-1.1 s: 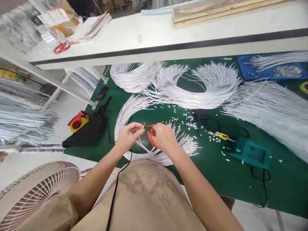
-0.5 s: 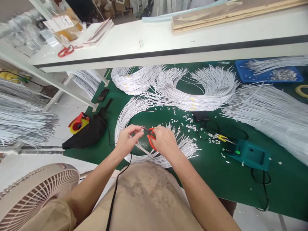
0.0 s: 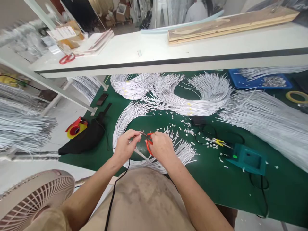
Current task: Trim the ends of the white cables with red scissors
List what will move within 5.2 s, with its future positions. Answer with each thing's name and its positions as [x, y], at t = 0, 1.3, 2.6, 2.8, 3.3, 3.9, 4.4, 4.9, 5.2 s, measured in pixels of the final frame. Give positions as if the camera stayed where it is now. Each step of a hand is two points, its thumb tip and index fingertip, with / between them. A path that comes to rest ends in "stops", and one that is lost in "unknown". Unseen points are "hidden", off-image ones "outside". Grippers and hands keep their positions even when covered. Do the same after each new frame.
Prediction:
red scissors: [149, 141] [154, 135] [143, 142] [143, 142] [152, 139] [153, 135] [153, 138] [151, 137] [152, 141]
white cable: [138, 150] [143, 150] [136, 146] [136, 146] [143, 146] [141, 148] stops
left hand: [140, 137]/[143, 136] [147, 142]/[148, 144] [143, 149]/[145, 133] [144, 149]/[145, 133] [141, 135]/[142, 136] [143, 139]/[142, 134] stops
right hand: [150, 140]/[152, 142] [146, 132]/[145, 135] [139, 142]/[138, 145] [139, 143]/[138, 145] [144, 136]/[143, 138] [142, 134]/[141, 136] [145, 134]/[142, 135] [145, 136]/[143, 137] [148, 139]/[148, 140]

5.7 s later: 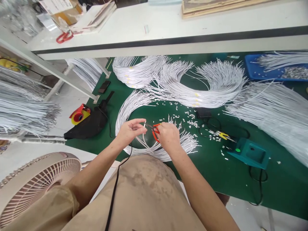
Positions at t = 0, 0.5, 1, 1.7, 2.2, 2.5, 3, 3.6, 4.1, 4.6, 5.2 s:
red scissors: [154, 130] [156, 126] [152, 131] [152, 132] [157, 131] [159, 126] [159, 126] [158, 127] [157, 127] [158, 128] [147, 131]
left hand: [147, 129]/[146, 121] [148, 129]/[148, 125] [147, 128]/[145, 126] [146, 127]/[146, 126] [145, 126]/[144, 124] [147, 128]/[146, 126] [147, 128]/[146, 127] [146, 127]/[147, 127] [150, 131]/[152, 122] [148, 130]/[148, 121] [148, 138]/[149, 122]
right hand: [155, 129]/[158, 132] [147, 124]/[146, 124] [150, 131]/[152, 134] [150, 131]/[153, 133] [149, 128]/[150, 131] [149, 123]/[146, 123] [149, 123]/[147, 124] [149, 125]/[145, 123] [147, 125]/[145, 127] [151, 122]/[149, 125] [142, 131]/[142, 132]

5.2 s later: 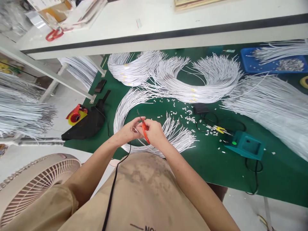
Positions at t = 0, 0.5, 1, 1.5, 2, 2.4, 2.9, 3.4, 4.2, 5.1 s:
red scissors: [144, 128] [152, 123] [149, 127] [148, 128] [147, 129] [154, 122] [155, 122] [152, 125] [152, 124] [145, 129]
left hand: [145, 135]/[146, 119] [144, 126]/[140, 121] [143, 126]/[142, 124] [140, 123]/[142, 123] [139, 122]/[142, 125] [142, 124]/[142, 124] [142, 122]/[142, 116] [143, 123]/[143, 125] [138, 122]/[140, 124] [139, 122]/[141, 123]
right hand: [139, 128]/[139, 129] [142, 121]/[141, 122] [149, 126]/[151, 129] [147, 127]/[152, 129] [146, 128]/[149, 129] [145, 119]/[143, 119] [145, 120]/[143, 120] [144, 122]/[143, 123] [143, 122]/[142, 122] [146, 129]/[147, 131]

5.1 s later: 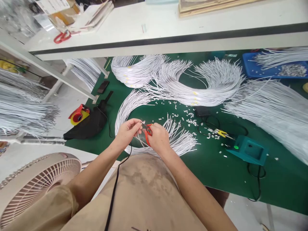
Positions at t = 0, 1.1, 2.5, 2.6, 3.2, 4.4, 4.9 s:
red scissors: [147, 131] [159, 129] [153, 134] [152, 134] [155, 131] [155, 129] [157, 126]
white cable: [139, 137] [140, 142] [137, 145] [138, 144] [139, 141] [143, 134] [145, 138]
left hand: [142, 123]/[143, 125] [146, 130]/[145, 128] [141, 130]/[143, 126] [142, 130]/[145, 125] [144, 127]/[146, 123] [143, 126]/[140, 120] [147, 129]/[143, 120]
right hand: [148, 131]/[149, 133] [148, 127]/[147, 125] [151, 132]/[149, 134] [153, 133]/[153, 134] [155, 129]/[158, 133] [147, 125]/[145, 127] [147, 122]/[145, 123]

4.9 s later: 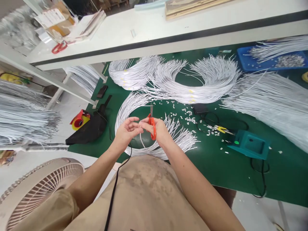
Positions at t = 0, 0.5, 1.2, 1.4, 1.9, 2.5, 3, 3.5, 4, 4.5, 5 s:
red scissors: [153, 124] [148, 129] [149, 130] [149, 131] [149, 132] [155, 126] [153, 127] [153, 126] [154, 125] [154, 126] [162, 138]
left hand: [143, 128]/[139, 120] [142, 127]/[140, 125] [141, 127]/[143, 128] [141, 127]/[143, 128] [140, 127]/[143, 131] [140, 127]/[142, 131] [143, 129]/[142, 131] [141, 126]/[141, 134] [142, 128]/[142, 129] [142, 127]/[144, 133] [140, 128]/[140, 127]
right hand: [142, 121]/[141, 123] [148, 128]/[151, 131] [150, 129]/[153, 132] [151, 130]/[153, 133] [150, 132]/[152, 134] [144, 124]/[142, 124] [143, 126]/[140, 126] [144, 125]/[139, 124] [144, 123]/[142, 124] [145, 124]/[143, 125] [156, 133]/[154, 137]

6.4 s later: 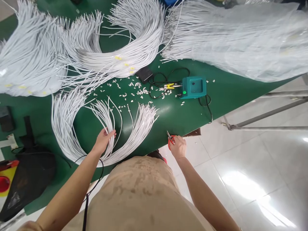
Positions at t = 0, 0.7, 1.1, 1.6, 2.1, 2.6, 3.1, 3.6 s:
red scissors: [170, 139] [171, 139] [171, 138] [154, 134] [94, 147] [105, 155] [102, 157] [102, 156]
white cable: hidden hidden [116, 107] [101, 136] [78, 171] [81, 170] [75, 180] [76, 179]
left hand: [115, 131]/[113, 128] [124, 119]/[124, 116] [124, 114]/[122, 116] [100, 127]/[108, 124] [82, 165]/[94, 162] [73, 167]/[79, 153] [73, 172]/[76, 163] [71, 171]/[80, 164]
right hand: [171, 139]/[173, 142] [171, 138]/[173, 143] [171, 138]/[173, 142] [147, 129]/[153, 135] [73, 155]/[82, 158] [84, 159]/[92, 154] [95, 159]/[104, 156] [98, 159]/[108, 156]

